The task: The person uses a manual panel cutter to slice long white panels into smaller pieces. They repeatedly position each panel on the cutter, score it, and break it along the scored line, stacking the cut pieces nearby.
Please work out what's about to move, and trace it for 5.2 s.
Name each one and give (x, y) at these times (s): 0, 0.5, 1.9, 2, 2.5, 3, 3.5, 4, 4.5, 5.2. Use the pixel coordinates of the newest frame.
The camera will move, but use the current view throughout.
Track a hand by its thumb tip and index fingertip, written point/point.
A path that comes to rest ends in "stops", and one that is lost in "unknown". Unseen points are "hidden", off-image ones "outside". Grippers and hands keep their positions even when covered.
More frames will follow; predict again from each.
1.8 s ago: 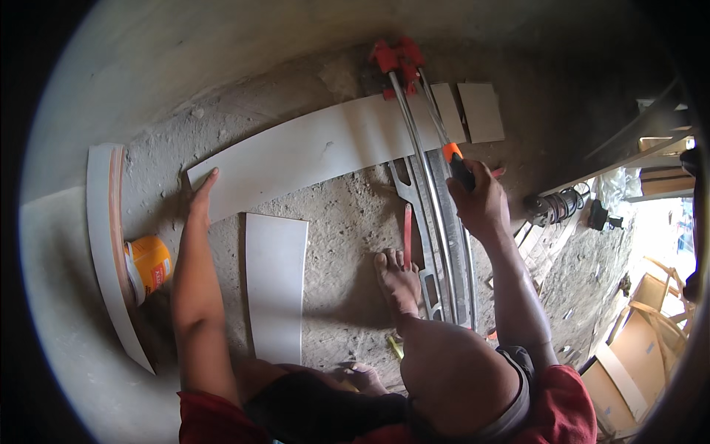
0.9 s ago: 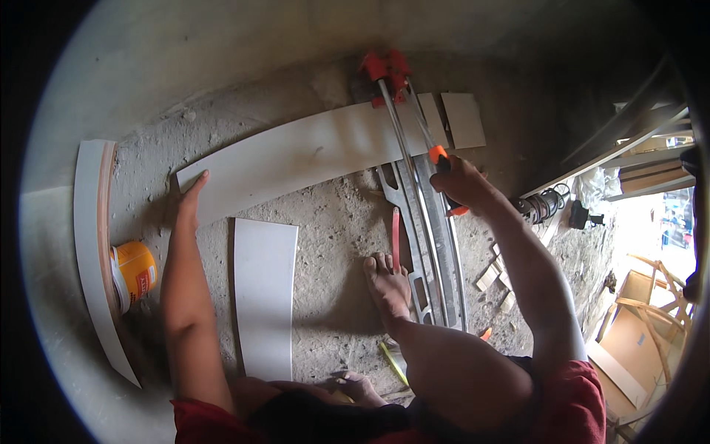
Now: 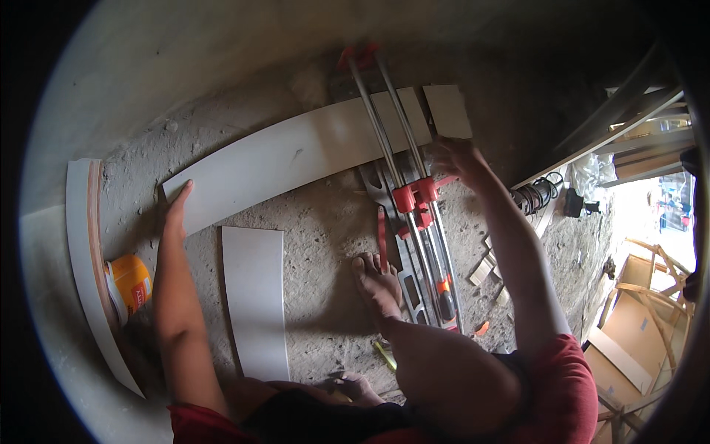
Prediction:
wide white panel: (288, 153) (271, 163) (260, 298) (266, 305) (264, 310) (263, 305) (266, 303) (234, 327) (238, 320) (238, 320)
wide white panel: (83, 275) (83, 275) (83, 275) (83, 275) (83, 275) (83, 275) (83, 275) (83, 275) (93, 291) (99, 280)
small white panel offcut: (410, 117) (446, 103) (450, 110) stops
left hand: (191, 184)/(189, 190) (189, 185)/(187, 193) (235, 376)/(249, 375) (253, 380)/(266, 382) (267, 376)/(275, 384) (263, 374)/(261, 379) (263, 374)/(269, 377) (233, 393)/(222, 391) (126, 376)/(143, 380) (122, 387)/(133, 381)
right hand: (440, 140)/(437, 146) (467, 116)/(470, 116) (282, 269)/(284, 269) (284, 283)/(286, 280) (277, 288)/(294, 286) (271, 214)/(267, 199) (276, 225)/(277, 202) (248, 224)/(243, 207) (103, 152)/(121, 127) (72, 171)/(98, 149)

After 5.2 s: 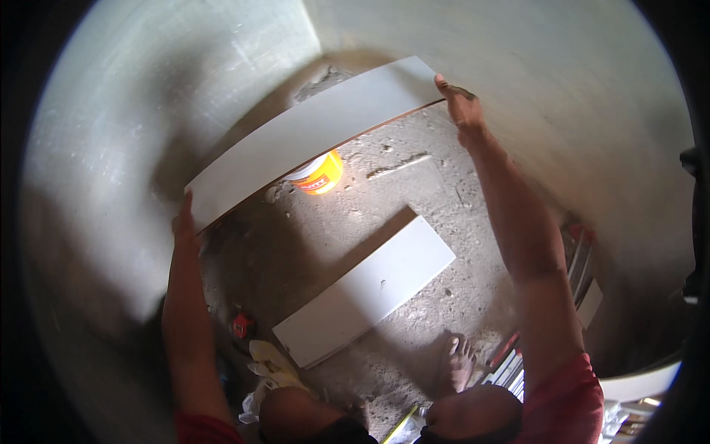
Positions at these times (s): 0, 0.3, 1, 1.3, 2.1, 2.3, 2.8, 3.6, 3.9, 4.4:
wide white panel: (311, 131) (411, 245) (501, 260) (516, 254) (519, 251) (518, 252) (523, 251) stops
left hand: (188, 190)/(193, 202) (180, 253)/(195, 257) (330, 199)/(326, 213) (383, 176)/(373, 186) (416, 184)/(402, 181) (418, 184)/(410, 186) (418, 182)/(409, 188) (426, 192)/(407, 186) (425, 189)/(408, 184) (422, 189)/(403, 182)
right hand: (441, 74)/(441, 88) (526, 237)/(502, 232) (529, 309)/(527, 298) (535, 306)/(538, 293) (554, 313)/(551, 316) (556, 310)/(551, 314) stops

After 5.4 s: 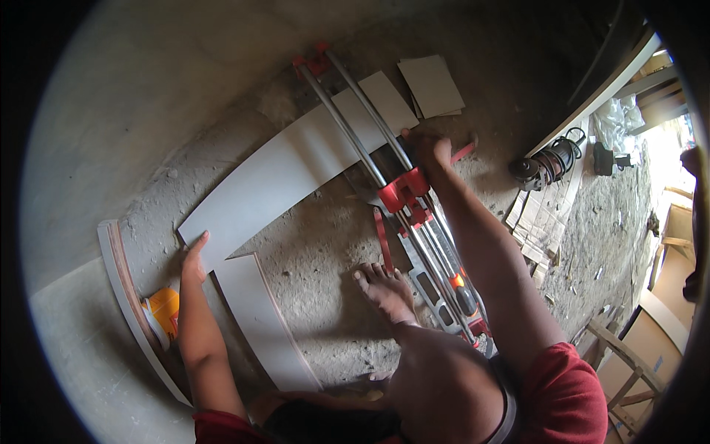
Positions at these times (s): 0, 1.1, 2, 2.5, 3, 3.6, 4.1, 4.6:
right hand: (403, 133)/(407, 135) (405, 136)/(411, 139) (405, 131)/(409, 133) (405, 132)/(408, 135) (405, 132)/(408, 134) (405, 133)/(409, 135) (451, 181)/(460, 169) (464, 314)/(484, 296)

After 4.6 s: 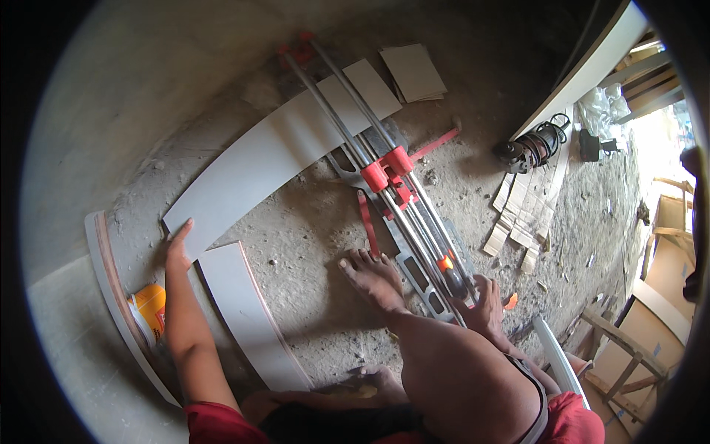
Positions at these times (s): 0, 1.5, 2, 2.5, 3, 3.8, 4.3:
panel cutter sliding handle: (453, 276) (439, 218) (430, 213) (431, 215) (417, 191) (378, 114) (390, 132)
right hand: (455, 301)/(475, 281) (444, 235)/(446, 207) (434, 228)/(436, 204) (432, 224)/(435, 209) (419, 201)/(419, 188) (380, 124)/(384, 107) (379, 143)/(383, 141)

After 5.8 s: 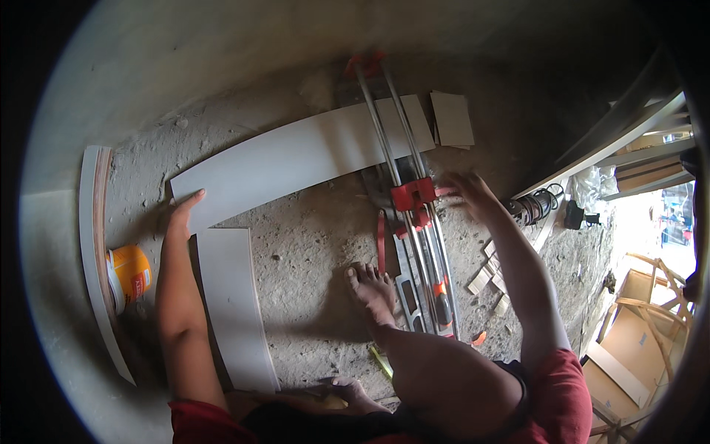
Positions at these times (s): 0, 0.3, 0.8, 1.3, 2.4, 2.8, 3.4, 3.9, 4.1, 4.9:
wide white panel: (300, 154) (298, 155) (288, 158) (278, 161) (252, 303) (253, 303) (243, 310) (228, 322) (227, 324) (211, 330)
narrow white panel: (90, 264) (90, 264) (90, 264) (90, 264) (90, 264) (90, 264) (90, 264) (90, 264) (90, 264) (88, 299)
small white panel offcut: (414, 124) (412, 124) (459, 115) stops
right hand: (448, 176)/(442, 182) (423, 140)/(429, 145) (474, 137)/(476, 135) (371, 204)/(366, 199) (253, 290)/(260, 289) (261, 299)/(274, 298) (214, 233)/(234, 204) (191, 257)/(213, 231) (194, 268)/(211, 241) (263, 247)/(268, 238)

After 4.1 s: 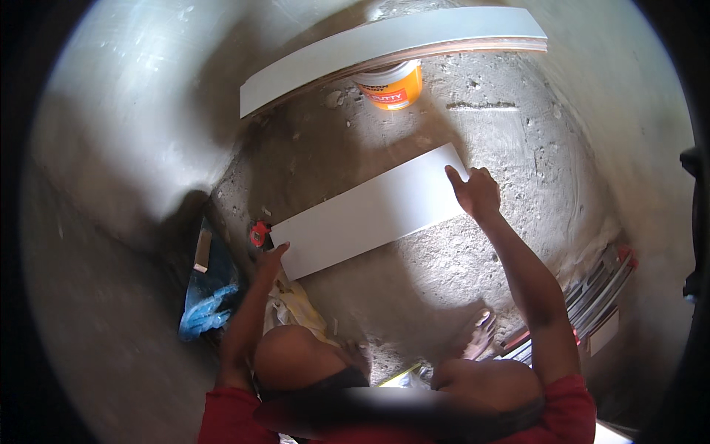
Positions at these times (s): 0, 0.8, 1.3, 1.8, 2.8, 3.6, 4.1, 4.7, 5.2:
wide white panel: (372, 211) (392, 212) stops
narrow white panel: (383, 38) (372, 32) (410, 55) (523, 217) (554, 219) (555, 225) (535, 212) stops
left hand: (282, 243)/(276, 244) (228, 103)/(235, 103) (217, 171)/(208, 145) (315, 148)/(312, 118) (508, 149)/(495, 131) (516, 136)/(498, 117) (504, 129)/(484, 110) (506, 134)/(484, 111) (500, 129)/(480, 110)
right hand: (449, 170)/(470, 176) (520, 252)/(517, 248) (465, 84)/(440, 78) (539, 243)/(525, 234) (580, 272)/(578, 267) (586, 320)/(581, 319) (590, 327)/(604, 342) (589, 325)/(608, 344) (590, 308)/(601, 313)

